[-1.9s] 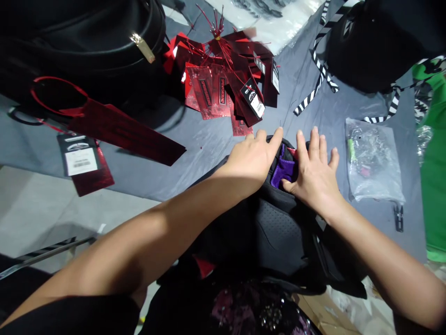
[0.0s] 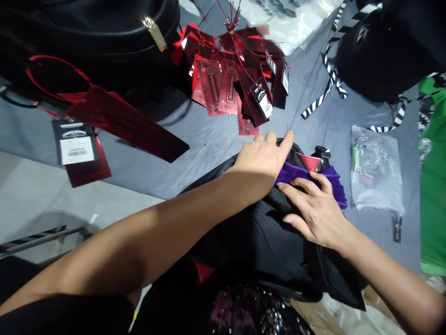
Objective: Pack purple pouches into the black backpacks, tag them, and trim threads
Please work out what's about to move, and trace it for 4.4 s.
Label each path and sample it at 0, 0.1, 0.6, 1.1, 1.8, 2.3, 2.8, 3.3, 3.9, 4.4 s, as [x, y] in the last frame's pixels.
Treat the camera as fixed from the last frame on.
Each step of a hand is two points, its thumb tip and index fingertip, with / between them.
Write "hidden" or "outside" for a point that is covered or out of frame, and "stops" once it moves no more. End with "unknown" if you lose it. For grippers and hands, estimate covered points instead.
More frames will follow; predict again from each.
black backpack with shark-mouth print: [258, 233] [259, 229] [259, 228] [260, 231] [257, 233] [258, 233] [256, 233] [255, 226] [267, 227] [274, 227]
purple cloth pouch: [314, 181] [318, 179] [314, 184] [323, 184] [322, 182] [322, 179] [322, 179] [324, 177] [345, 177] [362, 176]
left hand: [271, 164]/[289, 133] [272, 162]/[288, 133] [273, 164]/[288, 133] [271, 164]/[288, 133] [270, 165]/[288, 133] [269, 164]/[288, 134] [269, 165]/[287, 134] [270, 164]/[287, 136] [280, 165]/[290, 135] [281, 168]/[304, 132]
right hand: [280, 214]/[275, 186] [275, 213]/[272, 183] [296, 207]/[290, 187] [316, 197]/[314, 191] [276, 221]/[276, 184] [275, 216]/[274, 186] [277, 213]/[276, 186] [279, 215]/[276, 184] [348, 167]/[340, 162] [386, 220]/[381, 213]

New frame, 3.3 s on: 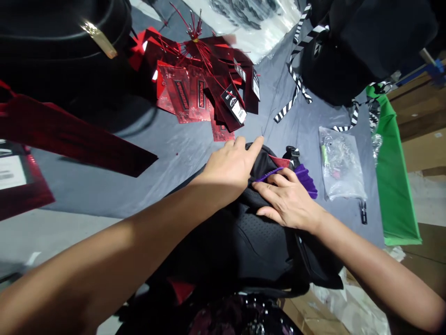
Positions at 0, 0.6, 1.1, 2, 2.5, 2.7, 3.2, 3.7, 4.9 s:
black backpack with shark-mouth print: [237, 233] [249, 231] [256, 230] [256, 231] [268, 264] [268, 264] [268, 264] [253, 239] [259, 246]
purple cloth pouch: [296, 177] [313, 174] [327, 172] stops
small black and pink card: hidden hidden hidden hidden [390, 217] [344, 282] [323, 213] [266, 191] hidden
left hand: [245, 170]/[259, 141] [254, 169]/[262, 140] [256, 172]/[274, 137] [253, 174]/[263, 140] [330, 199]/[311, 173] [367, 284]/[325, 244] [267, 238]/[261, 198] [237, 211]/[245, 195] [233, 204]/[221, 166]
right hand: [257, 217]/[253, 188] [311, 166]/[307, 162] [352, 208]/[348, 202] [338, 186]/[334, 181] [387, 230]/[379, 221] [363, 279]/[361, 285] [326, 231]/[317, 225] [279, 193]/[270, 193] [245, 183]/[242, 188]

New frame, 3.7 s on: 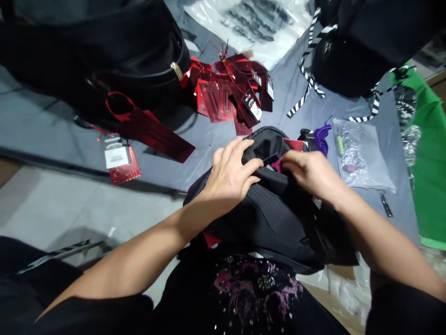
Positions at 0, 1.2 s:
left hand: [255, 176]/[260, 165] [251, 174]/[243, 143]
right hand: [286, 163]/[280, 165] [260, 157]/[258, 160]

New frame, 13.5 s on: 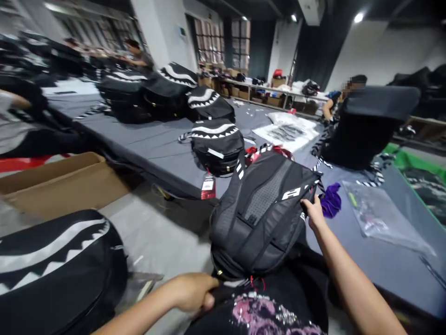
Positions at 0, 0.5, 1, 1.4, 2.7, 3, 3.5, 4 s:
purple cloth pouch: [330, 200] [330, 200] [330, 200] [330, 200] [343, 188] [313, 194] [306, 195] [305, 193]
black backpack with shark-mouth print: [261, 214] [273, 202] [277, 203] [272, 197] [270, 187] [269, 188] [267, 184] [266, 181]
left hand: [214, 294]/[223, 291] [278, 234]/[282, 222] [319, 207]/[308, 200] [302, 189]/[296, 187] [300, 200]/[297, 198] [296, 195]/[293, 196] [294, 195]/[289, 198] [294, 196]/[288, 197]
right hand: [302, 199]/[306, 191] [292, 213]/[290, 213] [299, 219]/[299, 221] [296, 218]/[293, 219] [356, 182]/[355, 184] [303, 193]/[301, 183] [297, 203]/[299, 190] [295, 206]/[304, 191]

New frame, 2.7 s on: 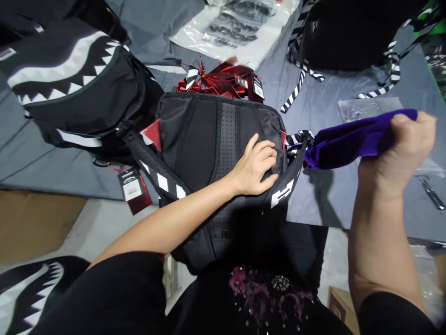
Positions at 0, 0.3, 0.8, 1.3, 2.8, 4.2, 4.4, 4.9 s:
purple cloth pouch: [359, 140] [297, 172] [283, 175] [281, 168] [285, 173] [290, 181] [295, 180] [348, 162]
black backpack with shark-mouth print: [220, 172] [218, 176] [214, 165] [211, 159] [216, 161] [218, 160] [224, 162] [225, 184]
left hand: [277, 178]/[272, 173] [268, 171]/[266, 169] [266, 170]/[261, 171] [266, 171]/[259, 170] [263, 171]/[260, 170] [261, 170]/[260, 167] [262, 170]/[260, 167] [266, 175]/[251, 155]
right hand: [391, 118]/[389, 123] [280, 165]/[273, 148] [273, 185]/[272, 162] [269, 189]/[280, 162] [270, 170]/[289, 142] [283, 181]/[295, 155] [290, 181]/[296, 163] [348, 160]/[378, 132]

